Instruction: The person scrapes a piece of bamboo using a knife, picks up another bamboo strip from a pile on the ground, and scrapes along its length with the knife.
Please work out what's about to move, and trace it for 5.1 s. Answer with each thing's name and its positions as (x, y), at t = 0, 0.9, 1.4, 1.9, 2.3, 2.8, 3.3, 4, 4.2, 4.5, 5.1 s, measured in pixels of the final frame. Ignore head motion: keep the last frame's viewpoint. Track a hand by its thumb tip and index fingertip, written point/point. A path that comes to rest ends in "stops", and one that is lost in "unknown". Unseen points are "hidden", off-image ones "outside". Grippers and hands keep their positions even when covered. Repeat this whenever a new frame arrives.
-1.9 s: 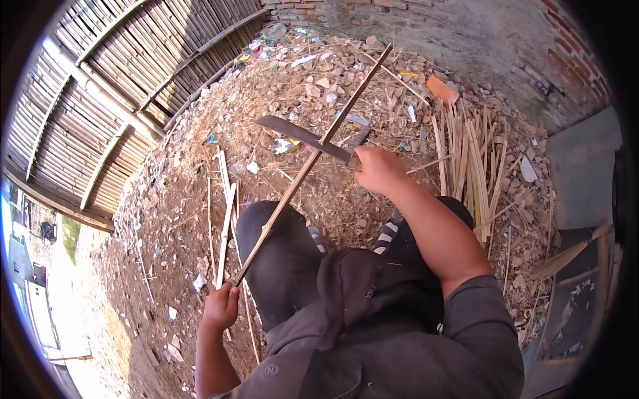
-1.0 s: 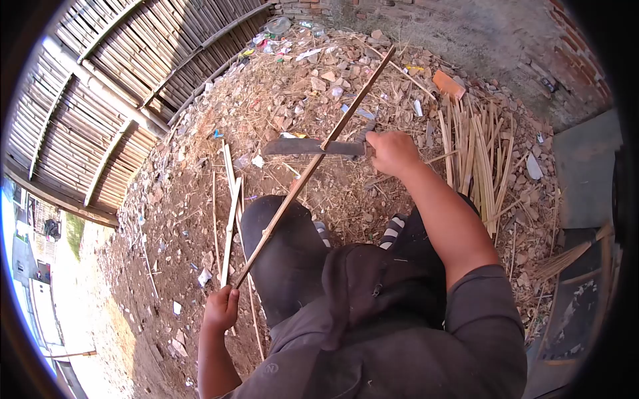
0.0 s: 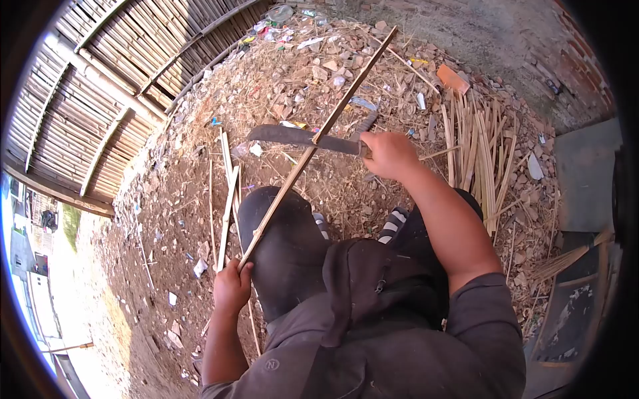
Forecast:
machete with dark blade: (321, 142) (323, 148) (316, 149) (323, 151) (322, 152) (327, 147) (315, 150) (326, 135) (316, 152) (333, 141) (303, 184)
long bamboo strip: (298, 172) (296, 178) (295, 174) (296, 181) (293, 179) (294, 185) (288, 181) (289, 180) (288, 176) (290, 185) (288, 177)
left hand: (250, 264)/(240, 273) (248, 266)/(240, 277) (247, 267)/(240, 275) (242, 273)/(235, 280) (241, 273)/(234, 280) (235, 278)/(230, 283) (238, 278)/(232, 285) (233, 283)/(227, 289) (236, 284)/(230, 290) (227, 288)/(222, 293) (233, 285)/(228, 287)
right hand: (368, 158)/(368, 148) (365, 171)/(365, 155) (355, 181)/(356, 165) (369, 160)/(365, 148) (363, 176)/(361, 165) (370, 155)/(368, 146) (361, 173)/(359, 160) (368, 169)/(365, 159) (364, 176)/(362, 164) (374, 156)/(374, 145) (352, 188)/(349, 177)

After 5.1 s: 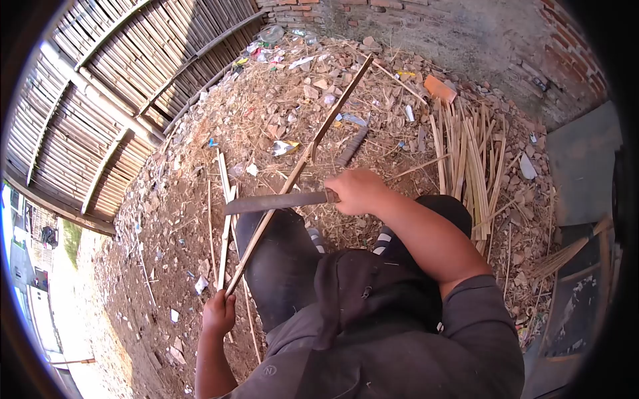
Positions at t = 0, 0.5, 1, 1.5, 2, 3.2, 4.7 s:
machete with dark blade: (294, 199) (330, 131) (303, 193) (330, 119) (323, 126) (318, 164) (300, 175)
long bamboo strip: (282, 194) (281, 195) (285, 190) (275, 190) (277, 187) (262, 231) (280, 206)
left hand: (232, 297)/(227, 299) (226, 299)/(221, 302) (223, 303)/(219, 307) (231, 296)/(218, 291) (244, 267)/(235, 277) (229, 291)/(223, 296) (246, 276)/(237, 274)
right hand: (340, 201)/(337, 191) (371, 159)/(372, 151) (348, 184)/(346, 176) (372, 149)/(373, 137) (362, 160)/(366, 153) (363, 174)/(359, 164) (345, 187)/(343, 175)

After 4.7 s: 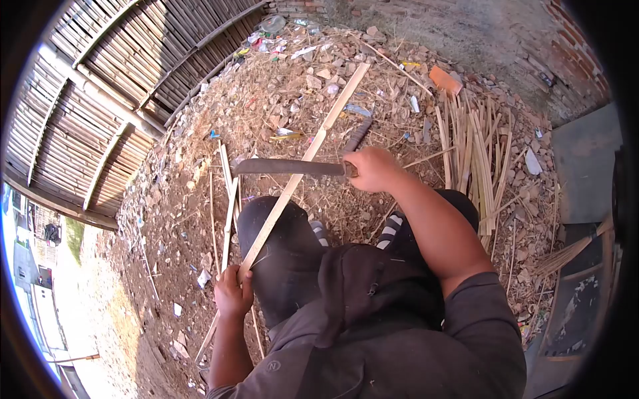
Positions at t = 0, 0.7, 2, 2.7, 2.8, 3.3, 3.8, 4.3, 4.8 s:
machete with dark blade: (304, 168) (307, 151) (305, 165) (315, 154) (329, 128) (354, 99) (330, 122) (327, 137) (318, 159)
left hand: (249, 272)/(240, 270) (247, 269)/(240, 268) (244, 272)/(239, 279) (240, 279)/(237, 287) (237, 278)/(235, 286) (240, 276)/(234, 286) (237, 281)/(235, 290) stops
right hand: (351, 180)/(348, 168) (355, 173)/(351, 160) (359, 173)/(354, 161) (364, 168)/(364, 160) (371, 157)/(373, 152) (379, 145)/(382, 139) (373, 158)/(370, 147) (374, 158)/(376, 149) (373, 164)/(371, 156)

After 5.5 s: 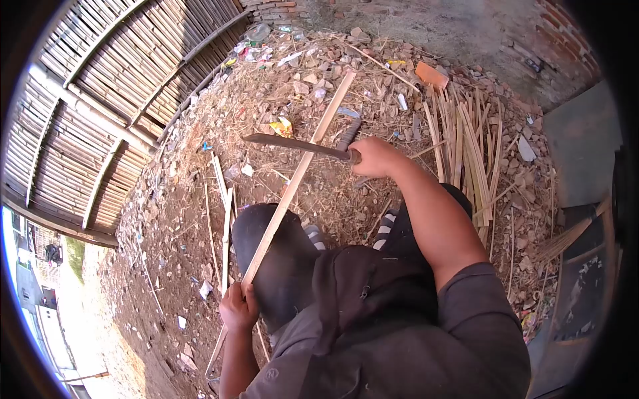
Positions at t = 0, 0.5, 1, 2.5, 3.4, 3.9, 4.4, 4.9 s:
machete with dark blade: (310, 147) (315, 131) (302, 154) (337, 79) (358, 70) (357, 76) (379, 70) (363, 83)
long bamboo strip: (281, 210) (271, 208) (275, 211) (108, 128) (288, 14) (294, 11) (267, 13) (239, 96)
left hand: (249, 285)/(243, 289) (242, 286)/(238, 293) (242, 288)/(239, 296) (162, 193)/(168, 191) (280, 20)/(295, 35) (293, 17)/(314, 23) (312, 42)/(330, 38) (161, 119)/(114, 83)
right hand: (356, 166)/(353, 160) (356, 155)/(355, 147) (351, 173)/(349, 165) (347, 138)/(353, 138) (360, 140)/(360, 136) (362, 142)/(362, 131) (377, 131)/(382, 125) (403, 130)/(406, 121)

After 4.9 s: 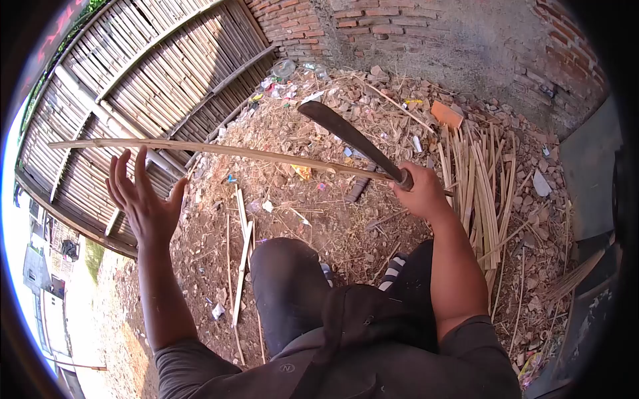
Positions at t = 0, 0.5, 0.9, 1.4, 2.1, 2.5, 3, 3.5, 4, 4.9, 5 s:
machete with dark blade: (359, 142) (355, 147) (313, 219) (311, 206) (302, 226) (317, 192) (313, 193) (320, 203) (316, 194) (300, 243) (311, 214)
long bamboo strip: (250, 154) (289, 216) (316, 216) (302, 221) (300, 222) (302, 225) (303, 226) (302, 230) (296, 218) (304, 224) (301, 225)
left hand: (182, 175)/(142, 147) (198, 259)/(190, 257) (257, 302)/(257, 312) (256, 301)/(252, 310) (254, 301)/(253, 310) (254, 300)/(250, 309) (255, 305)/(249, 311) (255, 304)/(248, 312) (261, 304)/(251, 307) stops
right hand: (396, 186)/(400, 177) (392, 180)/(398, 169) (353, 231)/(358, 218) (350, 223)/(352, 216) (342, 233)/(343, 225) (350, 214)/(355, 205) (349, 215)/(352, 207) (352, 222)/(359, 214) (356, 214)/(356, 205) (345, 237)/(346, 231) (350, 226)/(353, 220)

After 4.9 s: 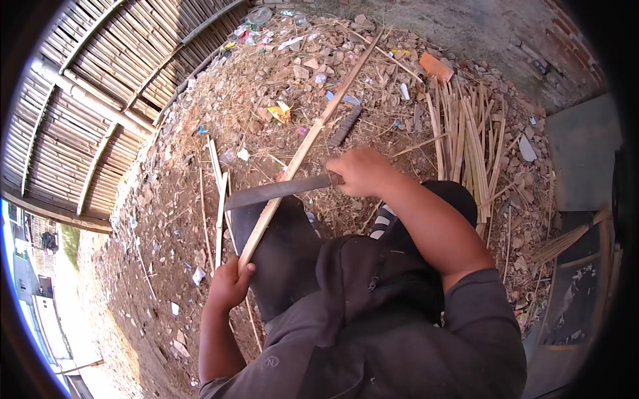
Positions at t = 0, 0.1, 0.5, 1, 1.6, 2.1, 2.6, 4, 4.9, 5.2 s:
machete with dark blade: (292, 187) (303, 153) (298, 167) (300, 162) (291, 188) (319, 130) (301, 163) (288, 197) (322, 122) (307, 148)
long bamboo strip: (295, 165) (291, 166) (296, 163) (296, 165) (295, 171) (293, 172) (290, 185) (293, 179) (290, 180) (296, 174)
left hand: (252, 265)/(240, 271) (251, 267)/(240, 274) (253, 267)/(242, 269) (254, 269)/(238, 274) (252, 265)/(236, 268) (247, 268)/(232, 274) (241, 274)/(226, 283) (239, 272)/(225, 281) stops
right hand: (344, 178)/(345, 171) (348, 166)/(351, 160) (350, 175)/(348, 167) (351, 173)/(348, 165) (345, 183)/(339, 176) (357, 160)/(363, 147) (350, 170)/(350, 163) (342, 188)/(333, 180) (366, 142)/(365, 135) (359, 165)/(349, 150)

